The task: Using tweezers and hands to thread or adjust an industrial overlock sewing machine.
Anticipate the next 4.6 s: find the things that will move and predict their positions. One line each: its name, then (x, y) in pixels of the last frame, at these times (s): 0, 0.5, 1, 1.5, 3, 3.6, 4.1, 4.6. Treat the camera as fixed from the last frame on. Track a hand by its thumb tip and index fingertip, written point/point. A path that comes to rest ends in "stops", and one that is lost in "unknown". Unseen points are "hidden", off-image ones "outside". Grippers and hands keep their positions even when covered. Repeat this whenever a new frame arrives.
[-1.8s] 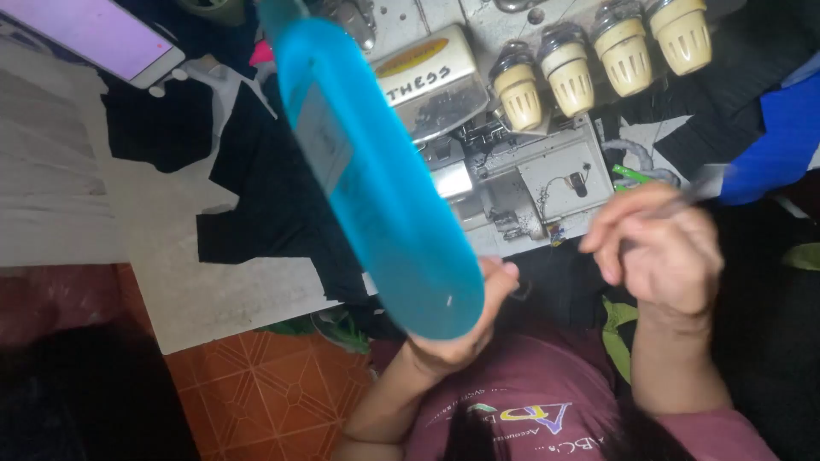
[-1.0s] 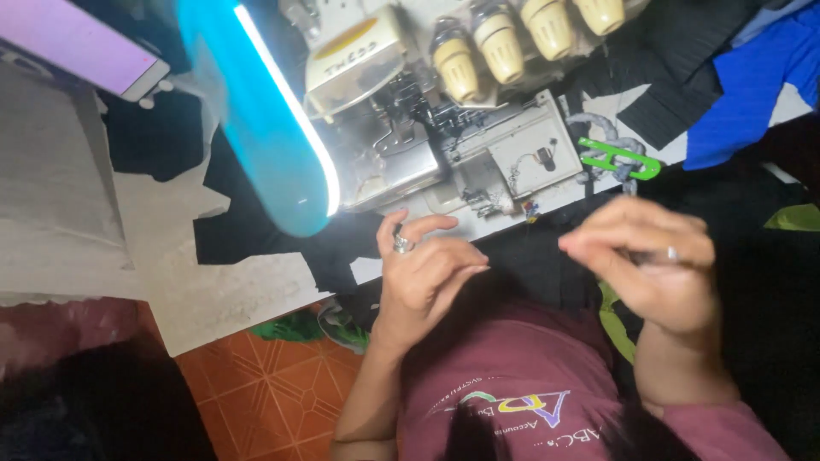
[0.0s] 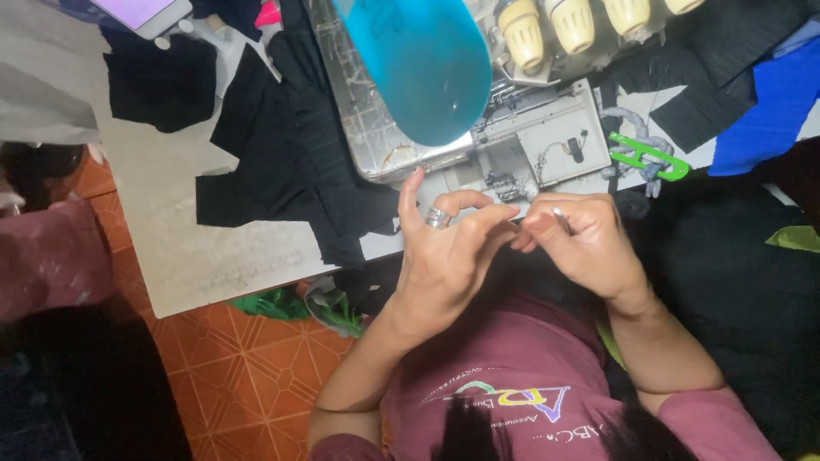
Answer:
metal tweezers: (561, 219) (578, 220) (593, 226) (686, 217) (576, 150) (547, 123) stops
left hand: (511, 226)/(512, 207) (505, 223)/(509, 191) (515, 222)/(516, 208) (491, 192)/(500, 194) (454, 235)/(456, 216) (411, 230)/(385, 210) (414, 231)/(393, 202) (412, 228)/(389, 201)
right hand: (521, 211)/(520, 250) (523, 213)/(518, 219) (518, 222)/(521, 210) (768, 195)/(639, 195) (525, 136)/(544, 135) (505, 111)/(517, 111) (515, 109)/(524, 106) (515, 113)/(521, 110)

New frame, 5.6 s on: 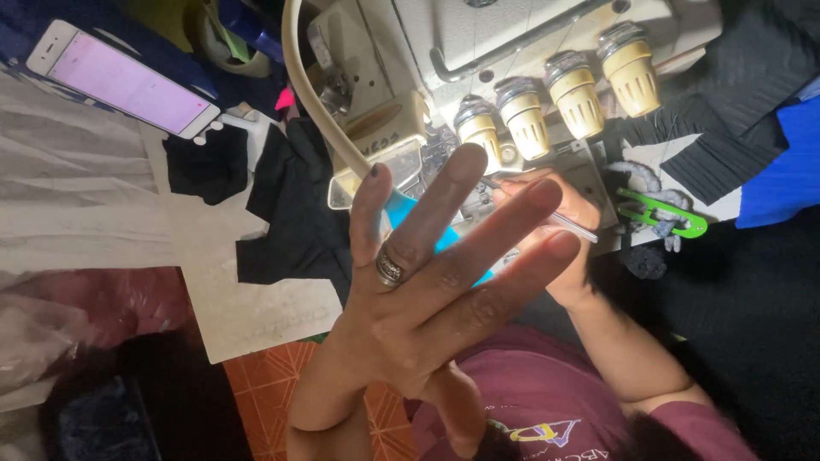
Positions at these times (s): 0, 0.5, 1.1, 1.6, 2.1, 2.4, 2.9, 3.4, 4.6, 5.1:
metal tweezers: (545, 213) (545, 209) (565, 226) (570, 234) (573, 254) (555, 266) (554, 261) (543, 206) (541, 201) (572, 252)
blue gooseneck lamp: (436, 239) (427, 248) (418, 269) stops
left hand: outside/(564, 244) (446, 460)/(551, 245) (395, 259)/(406, 247) (463, 222)/(469, 212) (463, 228)/(449, 221) (448, 231)/(444, 222) (456, 227)/(448, 210) (426, 212)/(402, 188) (420, 210)/(410, 199) (475, 227)/(461, 196)
right hand: (501, 203)/(502, 192) (496, 196)/(501, 192) (521, 218)/(532, 214) (548, 241)/(555, 232) (545, 256)/(562, 248) (522, 265)/(536, 259) (523, 255)/(534, 252) (504, 193)/(517, 192) (499, 187)/(511, 186) (536, 249)/(546, 244)

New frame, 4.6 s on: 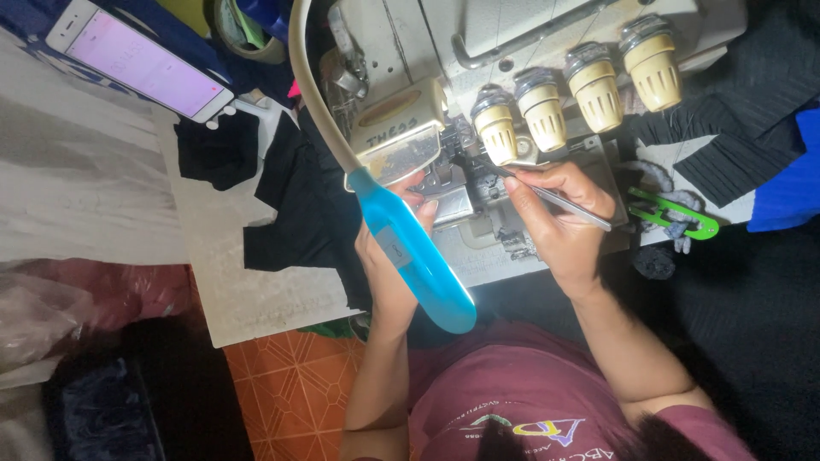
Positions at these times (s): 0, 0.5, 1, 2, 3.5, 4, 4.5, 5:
metal tweezers: (551, 196) (581, 246) (580, 251) (578, 258) hidden (606, 298) (573, 298) (588, 308)
left hand: (430, 200)/(421, 189) (485, 219)/(472, 187) (552, 336)/(562, 320) (584, 417)/(593, 406) (499, 278)/(475, 292) (509, 287)/(507, 277) (501, 277)/(499, 275) (495, 270)/(490, 287)
right hand: (509, 180)/(522, 180) (546, 242)/(556, 238) (530, 233)/(502, 237) (520, 286)/(510, 269) (602, 205)/(585, 237) (561, 276)/(542, 294) (516, 266)/(509, 284) (514, 276)/(513, 266)

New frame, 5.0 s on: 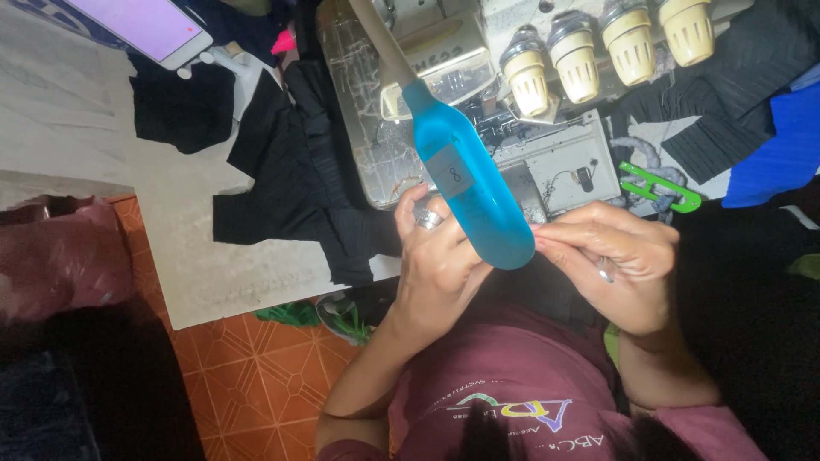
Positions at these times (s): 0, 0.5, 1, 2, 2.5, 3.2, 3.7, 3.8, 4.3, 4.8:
metal tweezers: (603, 269) (657, 248) (619, 223) (613, 221) (611, 219) (561, 158) (558, 152) (556, 152) (555, 157) (549, 159)
left hand: (507, 235)/(500, 253) (503, 227)/(489, 259) (536, 216)/(537, 202) (541, 221)/(536, 208) (536, 217)/(529, 191) (403, 249)/(382, 233) (372, 230)/(381, 212) (378, 236)/(381, 215) (397, 248)/(374, 221) (407, 246)/(378, 221)
right hand: (528, 241)/(529, 229) (678, 225)/(603, 185) (602, 230)/(618, 220) (594, 223)/(607, 210) (590, 215)/(606, 208) (515, 146)/(532, 145) (513, 136)/(526, 133) (515, 135)/(528, 132) (510, 142)/(523, 141) (514, 148)/(526, 145)

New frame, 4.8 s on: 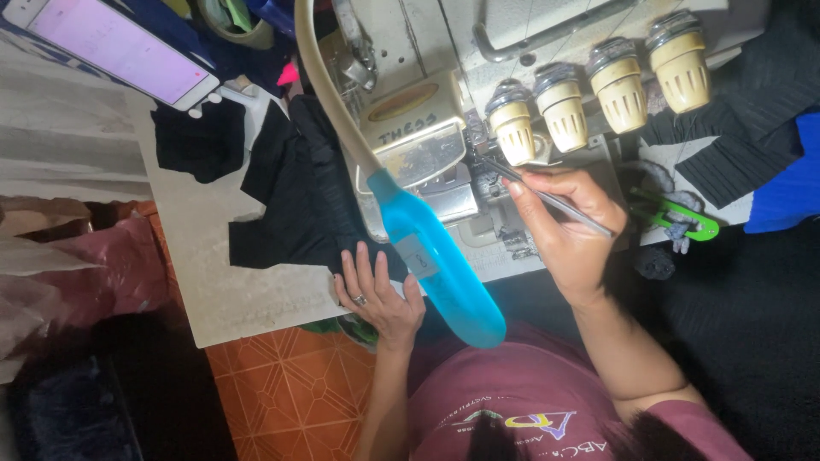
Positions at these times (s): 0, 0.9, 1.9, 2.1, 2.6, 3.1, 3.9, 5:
metal tweezers: (548, 197) (467, 240) (700, 314) (633, 261) (582, 223) (581, 252) (522, 231) (558, 174)
metal sewing machine cover plate: (346, 170) (346, 170) (332, 117) (322, 134) (328, 125) stops
left hand: (411, 276)/(382, 252) (349, 207)/(315, 155) (388, 165)/(358, 132) (418, 163)/(397, 176) (379, 116)/(376, 129) (362, 173)/(365, 179) (390, 191)/(387, 200) (399, 166)/(391, 179)
right hand: (512, 185)/(524, 183) (491, 238)/(509, 227) (809, 391)/(708, 243) (597, 249)/(592, 237) (552, 204)/(565, 201) (556, 241)/(580, 248) (497, 197)/(501, 207) (550, 177)/(560, 170)

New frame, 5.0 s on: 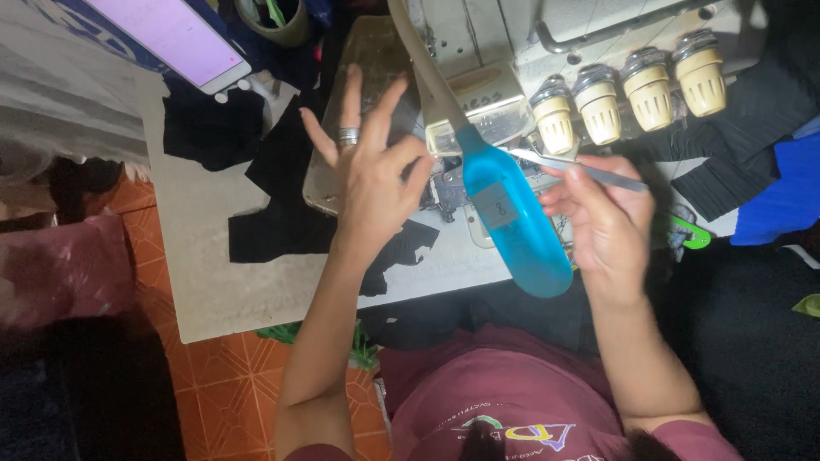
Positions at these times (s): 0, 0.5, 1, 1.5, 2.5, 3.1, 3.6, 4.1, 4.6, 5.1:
metal tweezers: (579, 170) (733, 193) (564, 186) (571, 174) (788, 180) hidden hidden hidden (525, 278) (614, 352)
left hand: (431, 154)/(423, 164) (363, 147)/(373, 146) (433, 170)/(428, 170) (437, 158)/(429, 122) (341, 142)/(340, 151) (104, 196)/(97, 209) (184, 209)/(187, 215) (284, 249)/(265, 249) (469, 444)/(465, 443) (448, 356)/(442, 358)
right hand: (571, 173)/(581, 167) (747, 196)/(751, 193) (540, 181)/(551, 176) (549, 169)/(557, 167) outside/(797, 108) (756, 36)/(747, 26) unknown

